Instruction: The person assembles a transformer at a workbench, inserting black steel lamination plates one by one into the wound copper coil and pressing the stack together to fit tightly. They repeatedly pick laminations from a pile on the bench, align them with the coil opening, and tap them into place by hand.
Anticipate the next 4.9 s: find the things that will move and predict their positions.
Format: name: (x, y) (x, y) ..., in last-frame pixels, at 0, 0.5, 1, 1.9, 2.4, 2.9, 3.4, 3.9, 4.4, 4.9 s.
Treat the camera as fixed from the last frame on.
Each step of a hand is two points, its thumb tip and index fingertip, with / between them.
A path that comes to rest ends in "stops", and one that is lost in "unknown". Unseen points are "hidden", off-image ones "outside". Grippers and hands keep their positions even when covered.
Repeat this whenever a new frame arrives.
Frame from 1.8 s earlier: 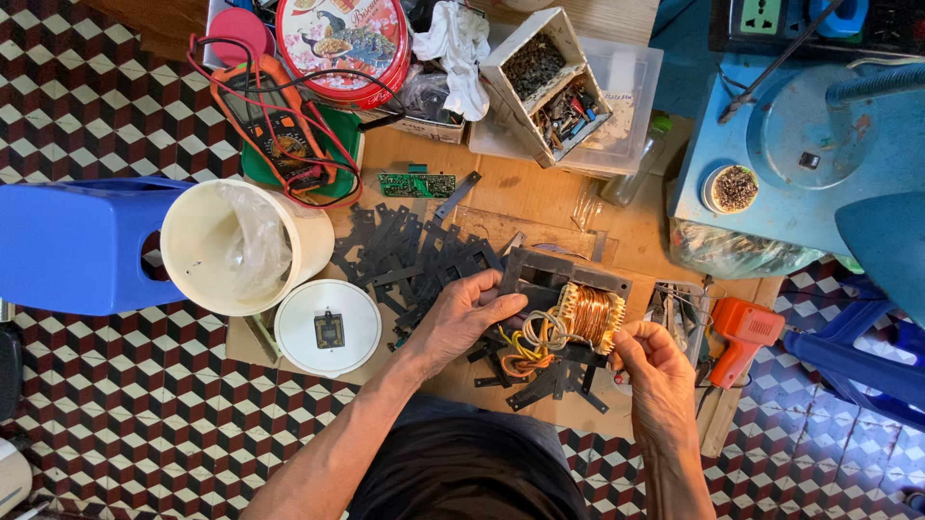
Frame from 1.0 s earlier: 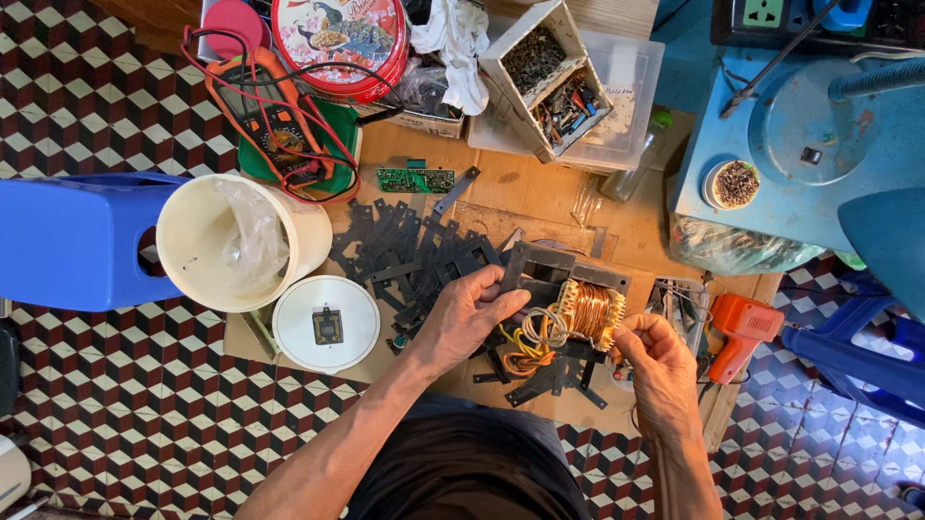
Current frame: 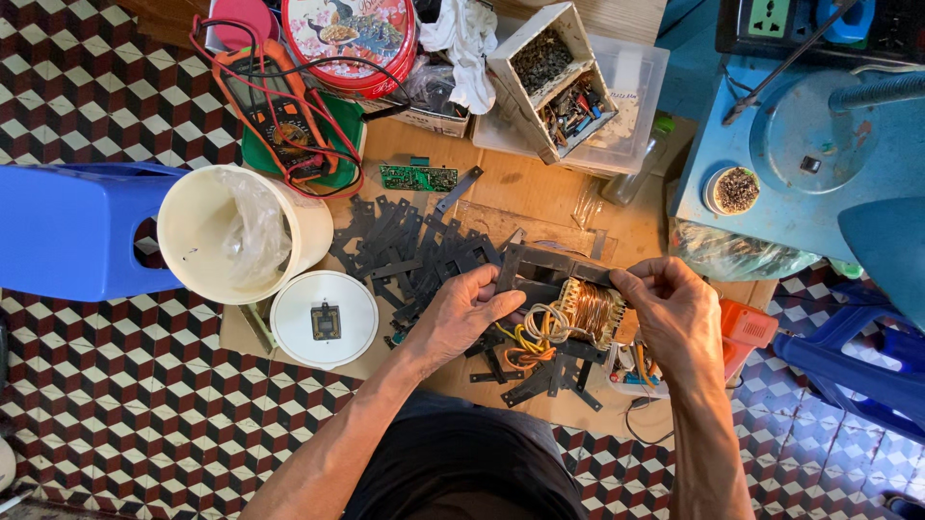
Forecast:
E-shaped steel lamination plate: (538, 273) (537, 271) (539, 273) (540, 273) (540, 275) (541, 275) (538, 275) (538, 278) (551, 301) (529, 293)
left hand: (519, 297)/(524, 294) (521, 292)/(526, 290) (522, 296)/(524, 297) (522, 293)/(525, 294) (525, 300)/(527, 293) (527, 301)/(532, 292) (521, 293)/(528, 293) (520, 294)/(531, 292) (531, 309)/(540, 306) (508, 314)/(512, 308)
right hand: (619, 276)/(630, 286) (616, 277)/(629, 284) (616, 276)/(629, 284) (617, 274)/(629, 282) (616, 275)/(628, 281) (616, 276)/(629, 282) (617, 273)/(630, 281) (617, 275)/(631, 281) (662, 317)/(655, 304) (622, 365)/(622, 369)

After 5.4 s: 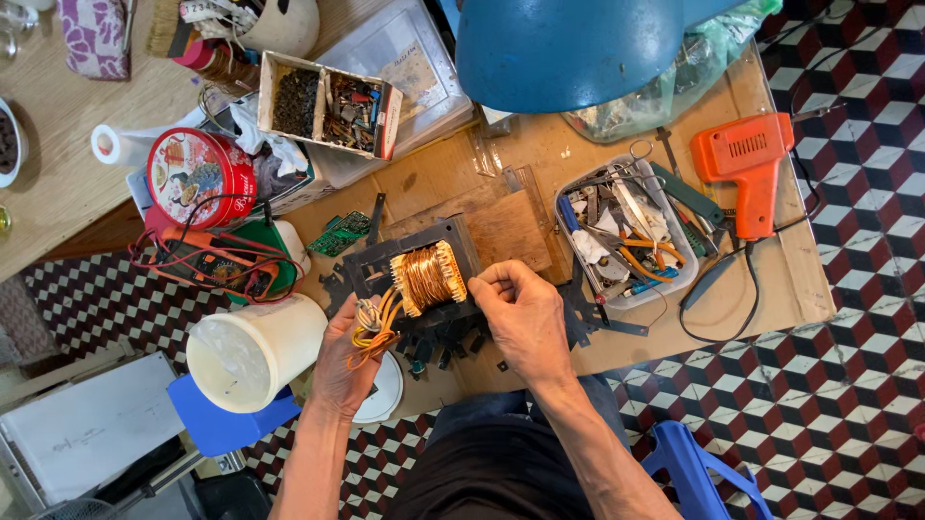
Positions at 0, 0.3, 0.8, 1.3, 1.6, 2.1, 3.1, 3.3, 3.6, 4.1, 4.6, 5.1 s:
transformer with copper coil: (422, 277) (429, 272) (436, 262) (437, 263) (450, 264) (464, 264) (468, 274) (471, 275) (481, 274) (446, 266) (461, 254) (445, 258)
E-shaped steel lamination plate: (380, 274) (390, 269) (402, 261) (410, 261) (431, 261) (424, 263) (433, 278) (436, 283) (444, 270) (445, 263) (385, 283) (398, 275)
left hand: (369, 308)/(377, 295) (374, 304)/(386, 287) (368, 293)/(385, 289) (363, 297)/(387, 287) (379, 300)/(399, 293) (361, 295)/(386, 316) (378, 325)/(390, 340) (381, 326)/(396, 349) (389, 312)/(399, 335) (389, 304)/(397, 340) (338, 321)/(367, 315) (368, 327)/(329, 284)
right hand: (473, 281)/(479, 288) (477, 277)/(481, 279) (491, 271)/(497, 258) (499, 269)/(506, 259) (511, 274)/(515, 262) (559, 276)/(560, 258) (561, 276)/(568, 264) (563, 275)/(568, 264) (576, 283)/(576, 264) (508, 296)/(518, 269) (481, 285)/(493, 247) (483, 287)/(496, 244)

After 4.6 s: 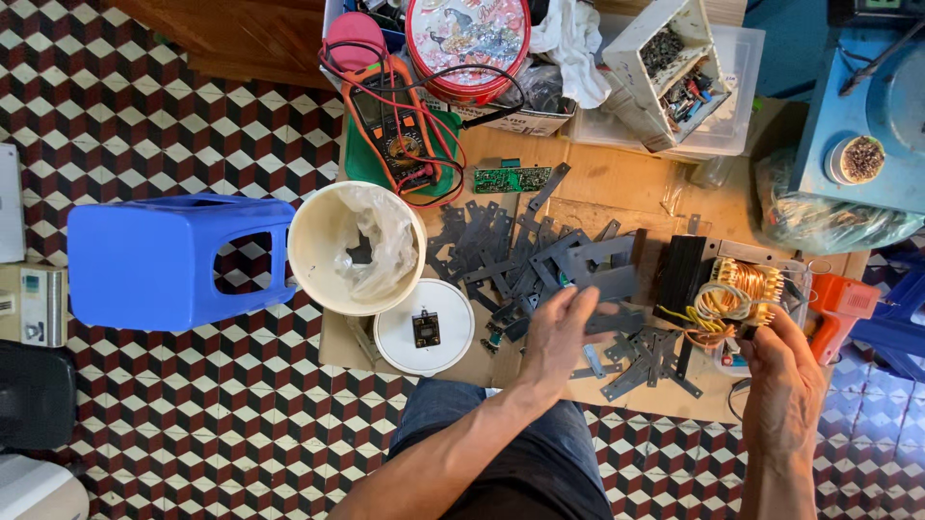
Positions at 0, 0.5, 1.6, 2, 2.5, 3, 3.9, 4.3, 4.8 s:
transformer with copper coil: (727, 289) (716, 284) (691, 282) (694, 278) (723, 285) (720, 282) (741, 289) (739, 287) (745, 280)
E-shaped steel lamination plate: (601, 267) (568, 259) (568, 259) hidden hidden hidden hidden hidden hidden
left hand: (591, 287)/(607, 293) (579, 301)/(560, 241) (694, 327)/(678, 305) (699, 321)/(686, 302) (745, 345)/(703, 273) (719, 322)/(721, 265) (712, 322)/(718, 264) (702, 319)/(702, 264) (705, 321)/(699, 256)
right hand: (768, 330)/(762, 300) (783, 334)/(774, 300) (743, 311)/(719, 281) (749, 241)/(710, 232) (793, 263)/(744, 243) (826, 247)/(761, 224) (792, 324)/(816, 252) (793, 319)/(815, 254) (792, 308)/(801, 245)

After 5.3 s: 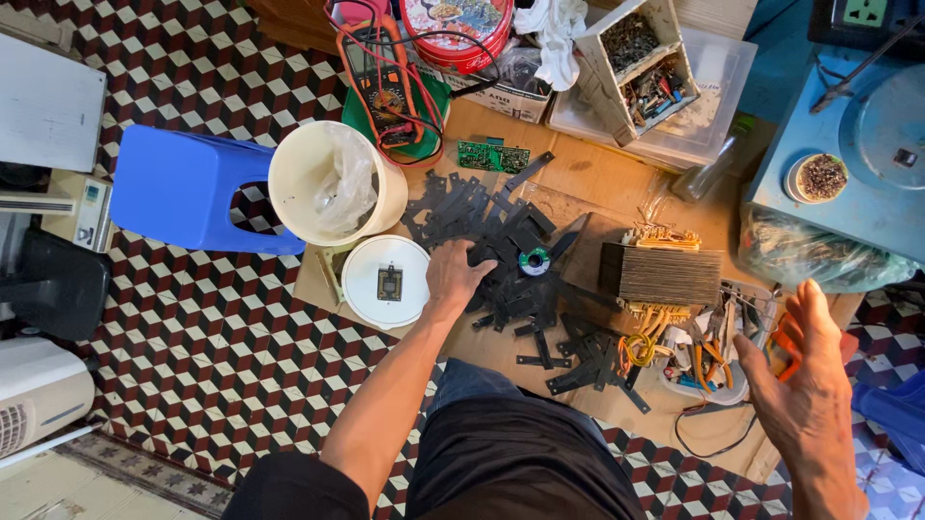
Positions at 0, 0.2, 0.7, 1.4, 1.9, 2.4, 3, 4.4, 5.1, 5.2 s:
transformer with copper coil: (665, 274) (665, 274) (665, 274) (665, 274) (673, 291) (678, 293) (673, 288) (652, 289) (666, 284) (661, 287)
E-shaped steel lamination plate: (484, 260) (485, 259) (495, 274) (816, 372) (702, 433) (717, 419) (698, 350) (735, 331) (747, 323) (732, 323)
left hand: (501, 251)/(473, 228) (496, 244)/(473, 234) (489, 270)/(480, 262) (792, 441)/(823, 419) (678, 337)/(684, 252) (675, 326)/(685, 261) (690, 330)/(707, 262) (645, 318)/(627, 256) (649, 311)/(633, 256) (652, 312)/(639, 255)
right hand: (735, 347)/(810, 285) (740, 375)/(817, 327) (751, 387)/(738, 371) (823, 419)/(798, 385) (763, 441)/(744, 427) (777, 429)/(753, 412) (721, 329)/(708, 310) (728, 309)/(691, 255) (728, 299)/(708, 245) (725, 301)/(704, 252)

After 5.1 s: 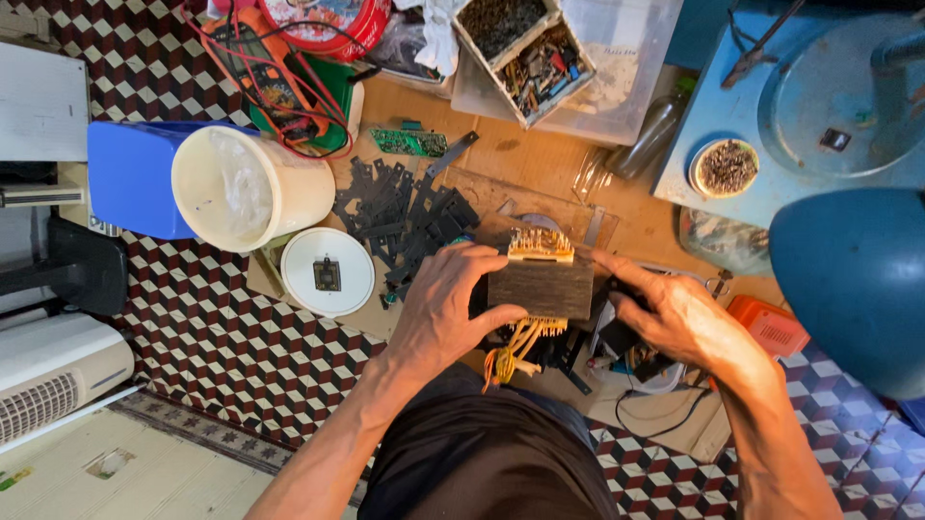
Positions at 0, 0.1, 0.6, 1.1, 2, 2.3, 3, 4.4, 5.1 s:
transformer with copper coil: (541, 287) (539, 290) (537, 302) (539, 314) (537, 305) (537, 305) (537, 305) (543, 321) (552, 306)
E-shaped steel lamination plate: (624, 329) (619, 325) (637, 369) (648, 420) (650, 376) (627, 397) (550, 441) (648, 335) (648, 335)
brown wooden block: (538, 267) (538, 267) (538, 267) (534, 291) (529, 278) stops
left hand: (519, 317)/(498, 261) (520, 320)/(500, 261) (507, 323)/(505, 267) (529, 340)/(492, 304) (477, 365)/(473, 340) (459, 326)/(463, 306) (460, 316)/(484, 327) (491, 304)/(535, 344) (499, 289)/(550, 321)
right hand: (609, 302)/(587, 243) (612, 302)/(593, 247) (671, 377)/(688, 331) (691, 440)/(693, 398) (691, 378)/(716, 311) (670, 392)/(712, 333) (604, 435)/(627, 392) (553, 406)/(608, 357) (590, 245)/(615, 267)

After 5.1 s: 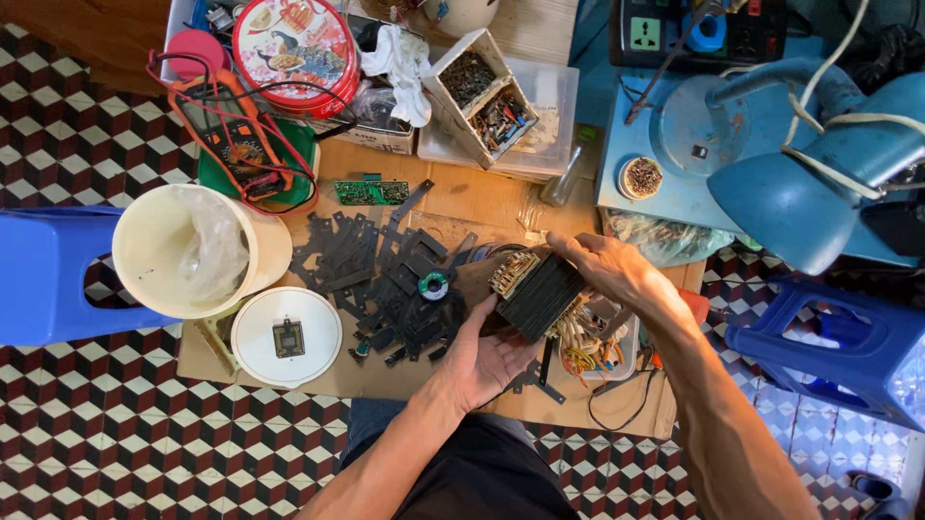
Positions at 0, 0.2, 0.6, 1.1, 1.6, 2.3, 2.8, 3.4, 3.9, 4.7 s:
transformer with copper coil: (542, 295) (543, 292) (541, 288) (577, 311) (553, 282) (539, 287) (538, 308) stops
E-shaped steel lamination plate: (421, 256) (421, 256) (421, 256) (421, 256) (421, 256) (421, 256) (421, 256) (421, 256) (413, 274) (458, 417)
brown wooden block: (503, 283) (503, 283) (503, 283) (503, 283) (503, 283) (516, 303) (516, 312) stops
left hand: (493, 293)/(533, 317) (492, 288)/(535, 313) (494, 283)/(532, 303) (527, 325)/(530, 294) (504, 310)/(505, 254) (505, 326)/(492, 280) (511, 351)/(483, 302) (408, 264)/(395, 254) (412, 285)/(398, 272) (446, 423)/(457, 405)
right hand: (561, 241)/(575, 262) (538, 245)/(562, 271) (529, 241)/(556, 272) (622, 306)/(630, 257) (572, 307)/(578, 251) (574, 294)/(558, 245) (580, 296)/(581, 232) (550, 447)/(582, 417) (480, 446)/(504, 411) (460, 447)/(468, 423)

